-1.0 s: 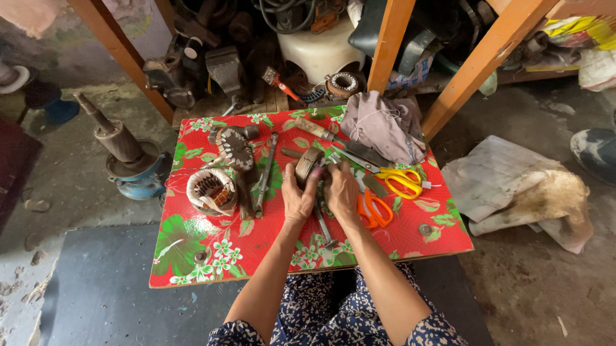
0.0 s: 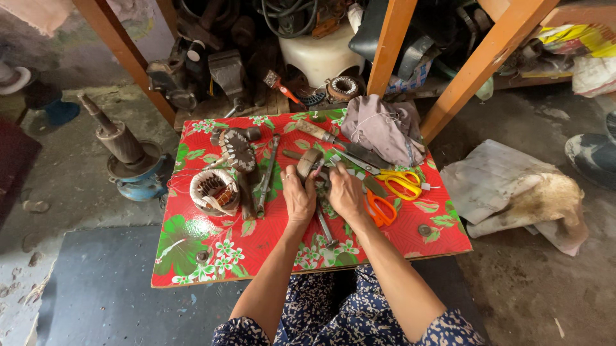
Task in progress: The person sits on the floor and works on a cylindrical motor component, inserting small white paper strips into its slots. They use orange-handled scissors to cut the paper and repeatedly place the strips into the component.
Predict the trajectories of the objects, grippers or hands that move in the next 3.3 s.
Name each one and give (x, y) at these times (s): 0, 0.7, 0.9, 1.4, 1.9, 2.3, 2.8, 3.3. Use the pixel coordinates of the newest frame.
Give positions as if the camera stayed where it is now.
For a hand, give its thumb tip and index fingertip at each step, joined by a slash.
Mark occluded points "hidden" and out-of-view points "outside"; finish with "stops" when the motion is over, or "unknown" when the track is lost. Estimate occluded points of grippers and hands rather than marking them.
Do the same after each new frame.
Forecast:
cylindrical metal motor stator: (310, 165) (301, 163) (298, 168) (295, 178) stops
orange-handled scissors: (371, 200) (371, 200) (371, 200) (366, 195) (364, 198) (364, 214) (355, 215) (353, 216)
left hand: (313, 172)/(301, 171) (306, 170)/(292, 152) (330, 176)/(319, 159) (329, 186)/(331, 181) (326, 184)/(326, 182) (325, 181)/(323, 183) stops
right hand: (335, 180)/(334, 177) (353, 184)/(346, 180) (350, 183)/(345, 178) (364, 194)/(368, 181) (369, 230)/(373, 193) (368, 226)/(375, 207) (361, 235)/(375, 205) (356, 237)/(352, 221)

